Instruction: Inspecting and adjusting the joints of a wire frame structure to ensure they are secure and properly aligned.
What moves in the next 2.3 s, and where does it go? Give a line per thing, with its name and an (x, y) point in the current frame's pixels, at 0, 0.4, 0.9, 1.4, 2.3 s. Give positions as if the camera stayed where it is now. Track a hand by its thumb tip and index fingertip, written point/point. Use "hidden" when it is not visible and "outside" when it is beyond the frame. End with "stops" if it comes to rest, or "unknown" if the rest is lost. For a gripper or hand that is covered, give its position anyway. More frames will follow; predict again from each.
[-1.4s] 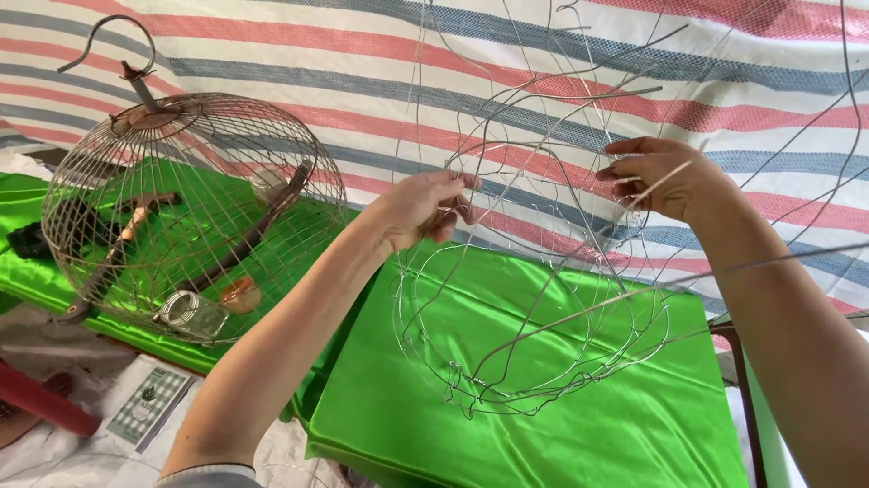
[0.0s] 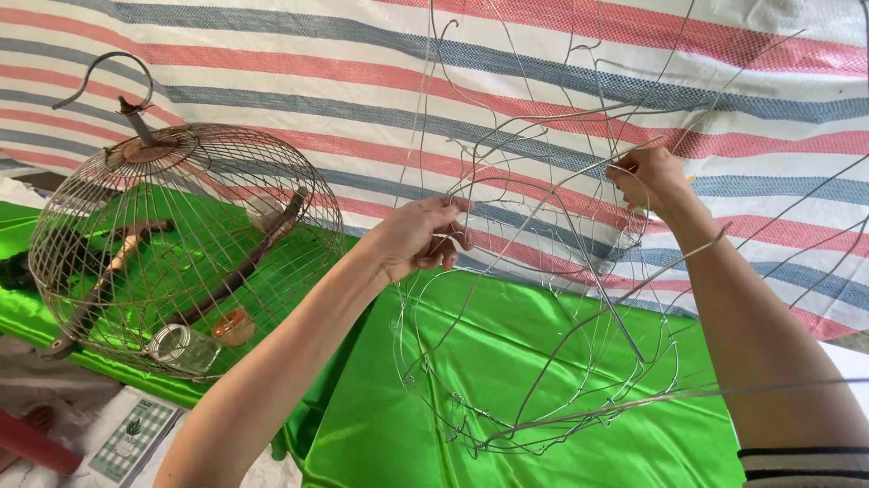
right hand: (612, 174)/(613, 170) (619, 185)/(603, 180) (596, 166)/(600, 178) (598, 181)/(592, 176) (607, 173)/(598, 171)

